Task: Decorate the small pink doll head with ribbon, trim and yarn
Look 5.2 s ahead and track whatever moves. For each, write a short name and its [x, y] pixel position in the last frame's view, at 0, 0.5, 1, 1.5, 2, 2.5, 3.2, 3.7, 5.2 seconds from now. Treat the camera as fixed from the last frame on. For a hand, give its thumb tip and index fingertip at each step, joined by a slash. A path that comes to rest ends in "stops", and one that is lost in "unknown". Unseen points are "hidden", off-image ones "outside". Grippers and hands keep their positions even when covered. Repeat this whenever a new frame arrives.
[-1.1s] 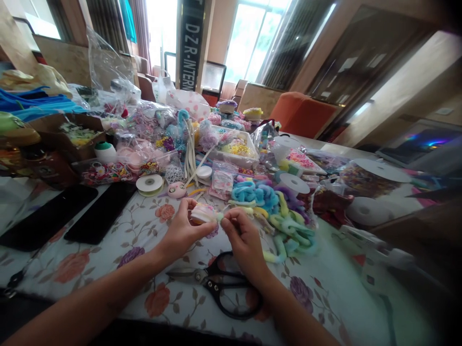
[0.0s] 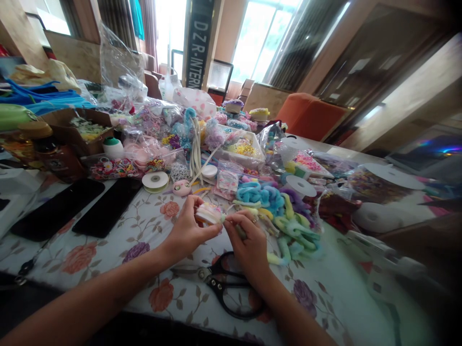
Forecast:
small pink decorated doll head: [209, 213] [209, 213] [209, 214] [211, 203] [219, 207] [216, 209] [217, 212] [218, 212] [225, 213]
chunky pastel green and yellow yarn: [276, 259] [277, 259] [278, 259] [285, 260] [284, 257] [282, 252] [280, 253] [279, 253] [289, 249]
left hand: [221, 224]/[204, 208] [219, 224]/[204, 206] [219, 225]/[205, 206] [213, 210]/[207, 194] [212, 208]/[221, 197] [212, 209]/[218, 204] [211, 212]/[219, 210] [211, 210]/[219, 207] [222, 202]/[232, 211]
right hand: [227, 220]/[225, 223] [227, 221]/[225, 222] [227, 221]/[223, 224] [231, 223]/[234, 218] [225, 229]/[223, 227] [225, 229]/[225, 234] [227, 226]/[228, 235] [228, 226]/[229, 233] [241, 212]/[239, 216]

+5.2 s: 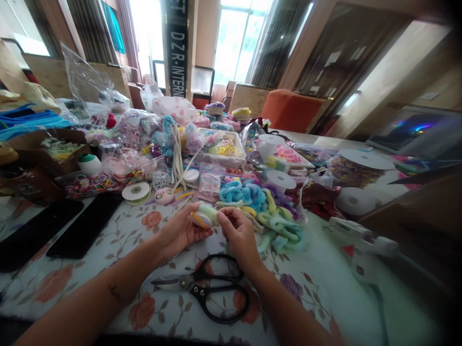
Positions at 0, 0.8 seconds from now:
small pink decorated doll head: [204, 216] [204, 227]
left hand: [201, 205]/[211, 213] [205, 213]/[213, 224]

